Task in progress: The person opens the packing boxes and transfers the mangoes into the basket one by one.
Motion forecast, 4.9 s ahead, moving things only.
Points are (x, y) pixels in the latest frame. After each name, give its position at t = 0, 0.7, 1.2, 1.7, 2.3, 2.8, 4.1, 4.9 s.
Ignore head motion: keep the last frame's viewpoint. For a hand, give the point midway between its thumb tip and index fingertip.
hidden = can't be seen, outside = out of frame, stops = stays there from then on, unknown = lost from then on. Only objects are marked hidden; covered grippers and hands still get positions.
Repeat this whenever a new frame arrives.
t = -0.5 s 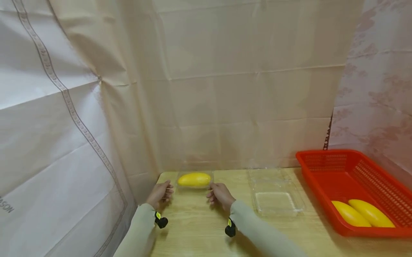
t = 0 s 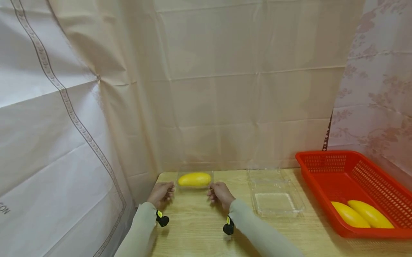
clear plastic clamshell box: (195, 180) (195, 179) (195, 177) (195, 178) (196, 180) (201, 185) (214, 203) (219, 214)
yellow mango: (194, 179) (195, 179) (195, 178) (195, 179) (195, 182) (201, 188) (214, 207) (219, 218)
left hand: (175, 184) (179, 185) (180, 186) (179, 187) (180, 192) (184, 199) (196, 220) (199, 232)
right hand: (209, 186) (209, 186) (210, 186) (210, 186) (212, 187) (219, 193) (237, 215) (245, 227)

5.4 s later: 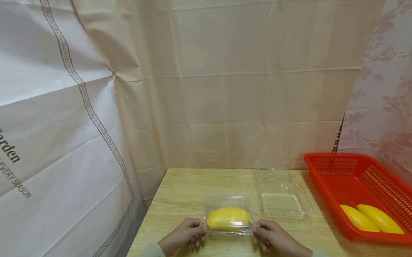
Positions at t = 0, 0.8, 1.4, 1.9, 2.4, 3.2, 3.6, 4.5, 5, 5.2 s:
right hand: (254, 232) (256, 236) (256, 230) (234, 235) (216, 235) (211, 228) (206, 234) (214, 235) (213, 234) (212, 230)

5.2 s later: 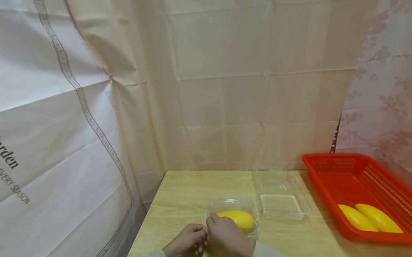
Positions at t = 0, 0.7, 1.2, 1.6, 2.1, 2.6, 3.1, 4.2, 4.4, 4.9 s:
clear plastic clamshell box: (233, 218) (234, 218) (231, 217) (228, 216) (224, 216) stops
right hand: (211, 233) (212, 234) (228, 231) (234, 231) (242, 230) (246, 229) (246, 227) (245, 213) (246, 209) (246, 198)

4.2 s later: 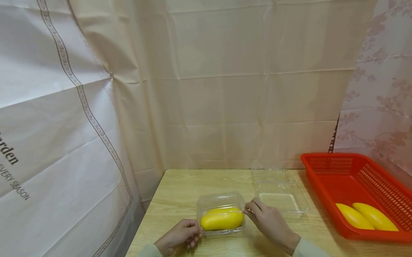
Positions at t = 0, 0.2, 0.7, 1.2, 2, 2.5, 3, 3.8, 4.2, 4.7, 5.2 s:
clear plastic clamshell box: (221, 213) (221, 214) (221, 214) (221, 210) (222, 207) (222, 204) (224, 204) (224, 206) stops
right hand: (244, 211) (245, 206) (244, 196) (243, 185) (241, 181) (243, 186) (243, 189) (243, 190) (242, 193) (244, 198) (243, 191)

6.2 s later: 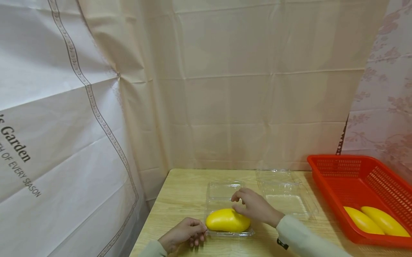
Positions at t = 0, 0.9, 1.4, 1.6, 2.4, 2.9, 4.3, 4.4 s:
yellow mango: (228, 220) (227, 220) (227, 220) (227, 220) (227, 220) (226, 215) (227, 207) (227, 206)
right hand: (233, 205) (228, 217) (229, 220) (228, 221) (228, 221) (228, 217) (230, 208) (230, 208)

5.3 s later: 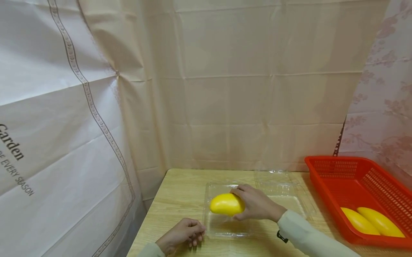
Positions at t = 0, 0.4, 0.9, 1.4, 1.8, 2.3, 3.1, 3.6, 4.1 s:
yellow mango: (229, 204) (232, 203) (239, 201) (248, 200) (252, 198) (260, 196) (269, 193) (273, 194) (276, 192)
right hand: (231, 206) (234, 205) (241, 202) (251, 200) (255, 198) (262, 196) (271, 195) (274, 195) (277, 193)

